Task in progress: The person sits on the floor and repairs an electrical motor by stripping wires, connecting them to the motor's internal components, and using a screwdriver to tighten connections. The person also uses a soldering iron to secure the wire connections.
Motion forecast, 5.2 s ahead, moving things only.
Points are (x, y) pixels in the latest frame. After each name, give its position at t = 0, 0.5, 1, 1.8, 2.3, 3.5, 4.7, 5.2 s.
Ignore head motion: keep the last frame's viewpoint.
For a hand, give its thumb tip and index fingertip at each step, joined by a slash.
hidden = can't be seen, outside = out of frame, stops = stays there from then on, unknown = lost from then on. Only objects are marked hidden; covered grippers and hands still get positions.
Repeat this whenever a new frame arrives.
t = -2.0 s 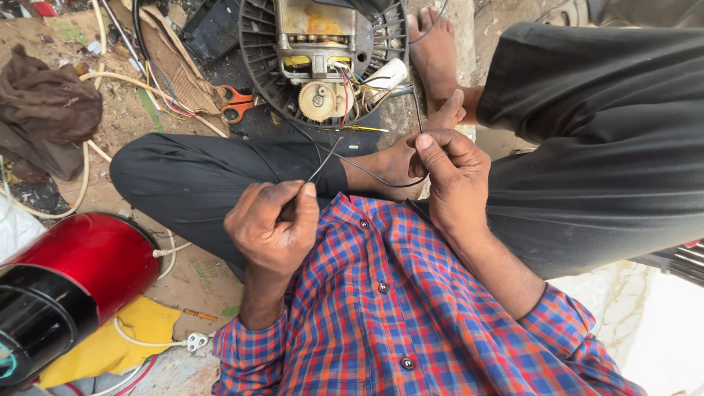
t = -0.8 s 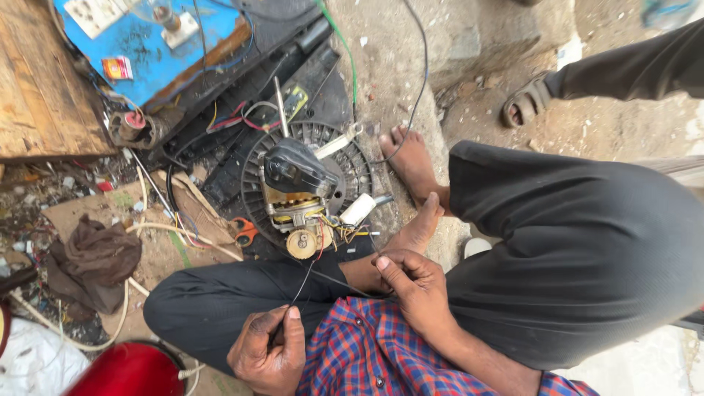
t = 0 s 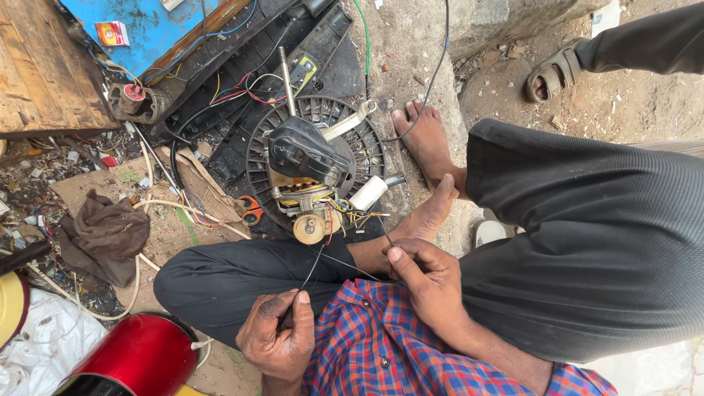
thin black wire: (352, 267) (351, 269) (350, 266) (351, 267) (352, 267) (353, 264) (330, 254) (330, 252)
left hand: (301, 294)/(295, 294) (300, 294)/(294, 295) (300, 294)/(294, 296) (306, 293)/(301, 294) (305, 290)/(300, 290) (309, 295)/(306, 298) (327, 308)/(316, 308) (332, 307)/(322, 310)
right hand: (395, 253)/(388, 252) (395, 249)/(387, 247) (393, 253)/(386, 250) (394, 252)/(385, 249) (394, 252)/(385, 250) (394, 253)/(386, 249) (378, 280)/(376, 278) (392, 269)/(388, 265)

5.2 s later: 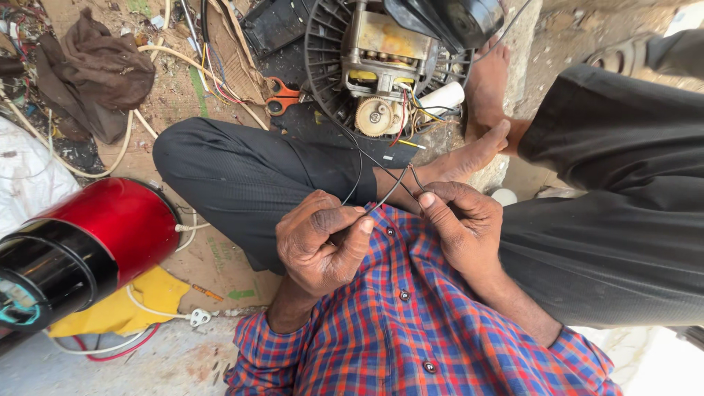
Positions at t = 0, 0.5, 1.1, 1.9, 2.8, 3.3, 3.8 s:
thin black wire: (372, 161) (390, 175) (378, 162) (394, 175) (392, 181) (386, 162) (377, 147)
left hand: (367, 215)/(358, 215) (346, 201)/(340, 202) (355, 188)/(347, 187) (348, 188)/(344, 186) (344, 189)/(341, 188) (309, 206)/(308, 194) (404, 198)/(404, 191)
right hand: (426, 200)/(421, 195) (461, 171)/(451, 168) (445, 170)/(437, 168) (432, 172)/(423, 168) (438, 170)/(426, 172) (445, 180)/(432, 177) (426, 203)/(422, 193)

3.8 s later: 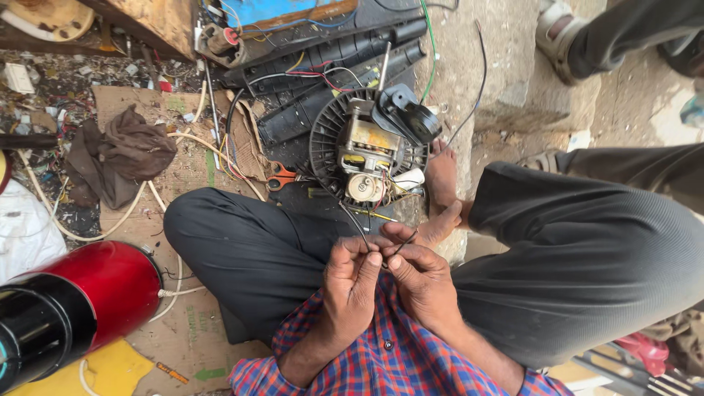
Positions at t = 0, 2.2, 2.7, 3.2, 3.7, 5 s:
thin black wire: (354, 220) (220, 162) (312, 148) stops
left hand: (377, 258)/(377, 252) (192, 148)/(178, 141) (168, 149)/(151, 143) (200, 158)/(187, 148) (193, 146)/(187, 139) (186, 140)/(182, 135)

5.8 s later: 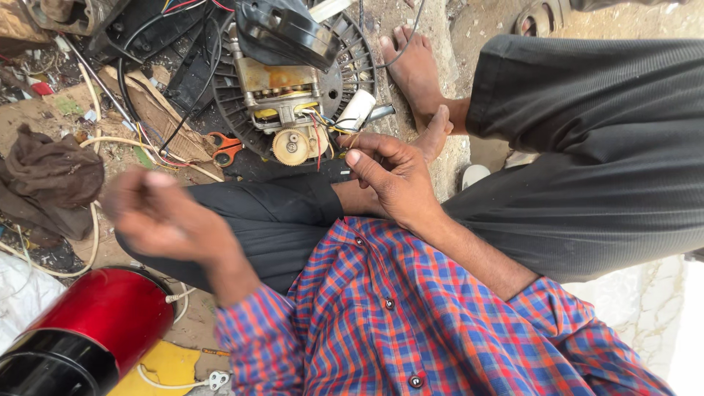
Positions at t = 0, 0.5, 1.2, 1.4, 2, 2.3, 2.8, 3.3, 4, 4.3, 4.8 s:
white cylindrical capacitor with leads: (355, 112) (355, 111) (355, 110) (355, 111) (356, 112) (363, 115) (363, 147) (382, 149) (359, 174) (335, 207) (301, 233)
left hand: (155, 175)/(140, 169) (348, 160)/(339, 153) (363, 143)/(352, 141) (362, 140)/(352, 140) (361, 147)/(353, 138) (355, 137)/(351, 126) (359, 119)/(349, 118) (349, 120)/(345, 113) (210, 152)/(181, 143) (342, 225)/(313, 192) (341, 212)/(334, 202)
right hand: (350, 159)/(343, 145) (366, 156)/(364, 144) (372, 146)/(371, 134) (373, 145)/(371, 132) (375, 154)/(370, 143) (375, 150)/(376, 139) (386, 154)/(380, 154) (409, 150)/(402, 150) (378, 167)/(373, 171) (357, 196)/(348, 196) (369, 194)/(368, 188)

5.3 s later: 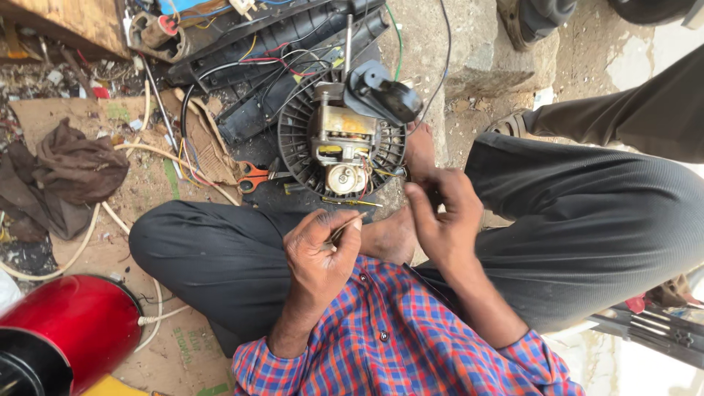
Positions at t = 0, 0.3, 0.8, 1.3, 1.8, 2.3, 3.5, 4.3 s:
white cylindrical capacitor with leads: hidden hidden hidden (267, 217) (214, 126) (225, 141) hidden hidden
left hand: (358, 220)/(354, 211) (370, 194)/(368, 184) (381, 182)/(377, 177) (265, 174)/(263, 167) (171, 71)/(176, 72) (224, 89)/(222, 83) (301, 89)/(302, 81) (286, 85)/(287, 82)
right hand: (409, 187)/(418, 181) (391, 184)/(396, 173) (388, 189)/(394, 177) (403, 182)/(409, 171) (586, 166)/(598, 147) (450, 45)/(447, 24) (361, 45)/(348, 36) (359, 68)/(354, 55)

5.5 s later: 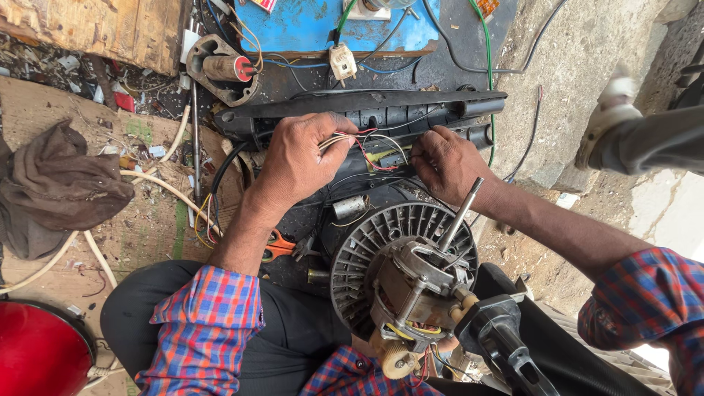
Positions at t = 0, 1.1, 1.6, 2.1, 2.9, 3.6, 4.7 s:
left hand: (350, 139)/(350, 133) (337, 132)/(332, 119) (294, 97)/(290, 84) (277, 89)/(275, 79) (278, 90)/(276, 81) (284, 92)/(284, 84) (284, 92)/(284, 84)
right hand: (418, 163)/(420, 154) (417, 162)/(414, 145) (416, 158)/(413, 149) (417, 154)/(415, 150) (430, 148)/(426, 142) (420, 172)/(421, 158) (420, 167)/(416, 149)

